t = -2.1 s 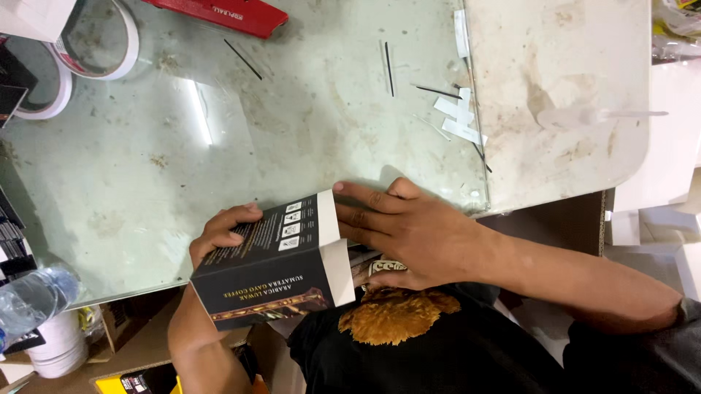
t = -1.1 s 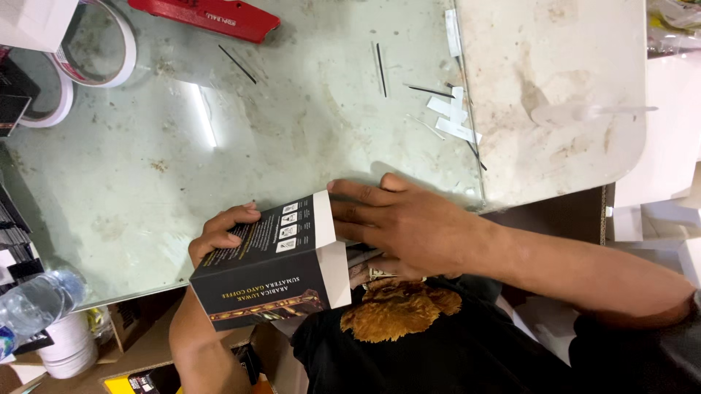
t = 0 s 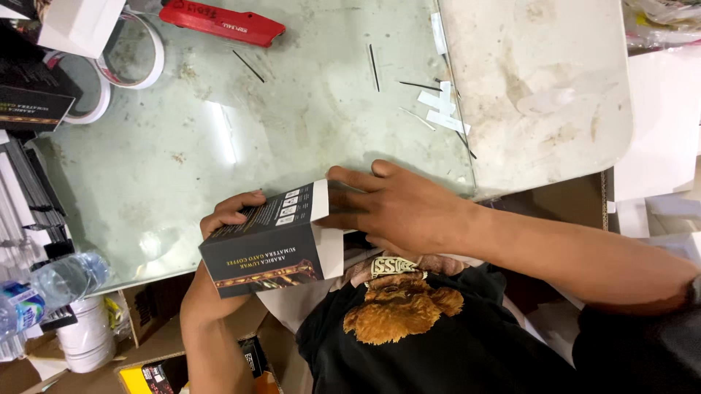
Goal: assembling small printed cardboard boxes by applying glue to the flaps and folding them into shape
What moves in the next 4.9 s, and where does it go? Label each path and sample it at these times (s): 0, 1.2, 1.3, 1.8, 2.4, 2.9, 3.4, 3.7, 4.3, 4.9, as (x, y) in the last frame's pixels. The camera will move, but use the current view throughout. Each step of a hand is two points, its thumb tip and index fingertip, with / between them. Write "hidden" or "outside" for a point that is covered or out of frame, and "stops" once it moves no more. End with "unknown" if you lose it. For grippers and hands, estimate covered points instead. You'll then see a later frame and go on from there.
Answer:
black printed coffee box: (272, 243) (182, 228) (192, 233) (253, 252) (272, 361) (302, 355) (323, 357) (316, 370) (347, 362) (341, 346)
left hand: (268, 254)/(243, 223) (165, 294)/(228, 224) (170, 294)/(240, 231) (229, 297)/(292, 261) (273, 373)/(325, 290) (300, 364)/(351, 289) (310, 353)/(372, 302) (302, 383)/(349, 294) outside/(301, 338) (341, 354)/(340, 353)
right hand: (368, 232)/(322, 221) (383, 231)/(379, 213) (381, 231)/(376, 214) (376, 236)/(375, 216) outside outside outside outside outside/(391, 391) (363, 215)/(372, 210)

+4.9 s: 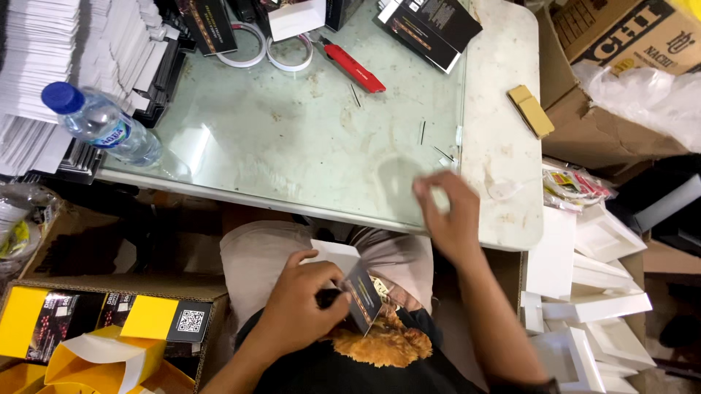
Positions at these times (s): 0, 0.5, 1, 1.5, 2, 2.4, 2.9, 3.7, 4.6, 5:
black printed coffee box: (348, 287) (322, 263) (309, 241) (182, 216) (187, 220) (200, 222) (179, 220) (184, 219) (194, 215) (211, 219)
red utility knife: (352, 66) (342, 64) (399, 151) (349, 193) (385, 209) (395, 201) (386, 216) (352, 220) (357, 173) (355, 218)
left hand: (348, 291)/(342, 296) (273, 255)/(280, 280) (267, 260)/(282, 263) (135, 260)/(152, 264) (146, 259)/(156, 268) (158, 254)/(171, 259) (149, 250)/(161, 260) (156, 247)/(166, 260) (169, 243)/(178, 252) (186, 240)/(196, 252)
right hand: (417, 184)/(418, 188) (355, 93)/(352, 73) (400, 165)/(398, 137) (351, 204)/(345, 178) (389, 218)/(381, 197) (384, 218)/(391, 180) (405, 239)/(385, 207) (355, 247)/(337, 217) (360, 191)/(349, 167) (362, 235)/(347, 219)

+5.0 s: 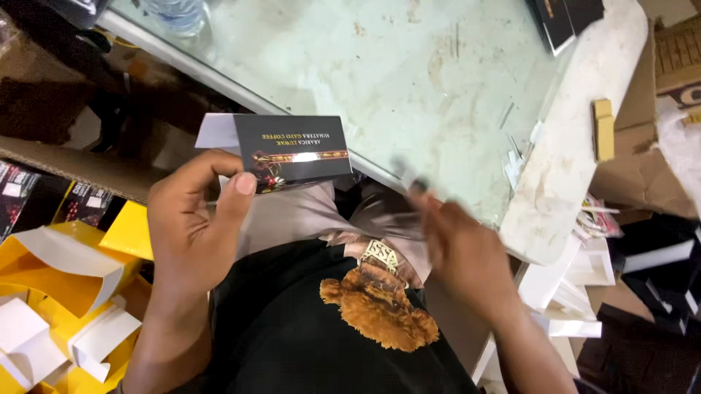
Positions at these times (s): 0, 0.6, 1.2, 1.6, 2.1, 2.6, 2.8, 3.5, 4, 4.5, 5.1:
black printed coffee box: (282, 151) (388, 213) (426, 226) (423, 227) (420, 229) (410, 223) (411, 223) (437, 248) (429, 263) (453, 243) (450, 237)
red utility knife: (423, 194) (484, 236) (407, 299) (438, 305) (450, 309) (432, 310) (434, 311) (456, 310) (477, 310) (494, 312) (484, 312)
left hand: (246, 172)/(250, 187) (373, 250)/(369, 247) (390, 283)/(387, 276) (400, 282)/(400, 283) (396, 287)/(400, 284) (398, 300)/(403, 289) (399, 296)/(408, 285) (408, 283)/(402, 277) (408, 286)/(398, 278) (414, 265)/(403, 256) (398, 250)/(394, 248)
right hand: (428, 216)/(409, 190) (479, 263)/(487, 229) (422, 316)/(420, 293) (442, 324)/(412, 281) (430, 319)/(423, 289) (417, 312)/(415, 292) (420, 315)/(413, 289) (454, 322)/(431, 312) (421, 354)/(459, 238) (451, 294)/(489, 257) (461, 298)/(479, 258)

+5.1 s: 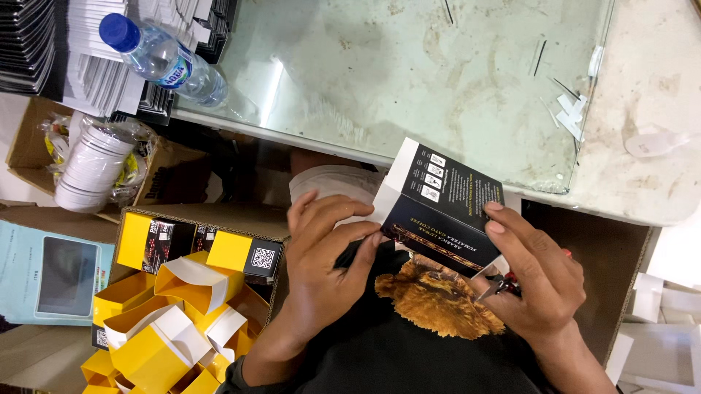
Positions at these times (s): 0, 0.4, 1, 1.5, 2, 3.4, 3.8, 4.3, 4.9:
black printed coffee box: (441, 210) (440, 206) (441, 228) (441, 235) (442, 237) (436, 232) (439, 247) (407, 226) (394, 222)
red utility knife: (504, 285) (501, 276) (520, 285) (519, 292) (520, 294) (505, 288) (543, 273) (456, 292) (443, 292)
left hand: (378, 231)/(378, 230) (387, 237)/(382, 242) (379, 248)/(378, 235) (384, 250)/(382, 254) (381, 257)/(390, 259) (392, 241)/(379, 212) (398, 263)/(397, 259) (386, 308)/(379, 307) (384, 313)/(383, 309)
right hand: (474, 271)/(492, 226) (475, 244)/(483, 216) (463, 261)/(503, 219) (462, 269)/(500, 226) (463, 274)/(496, 229) (434, 280)/(486, 225) (558, 256)/(502, 247) (444, 295)/(445, 281) (430, 290)/(437, 284)

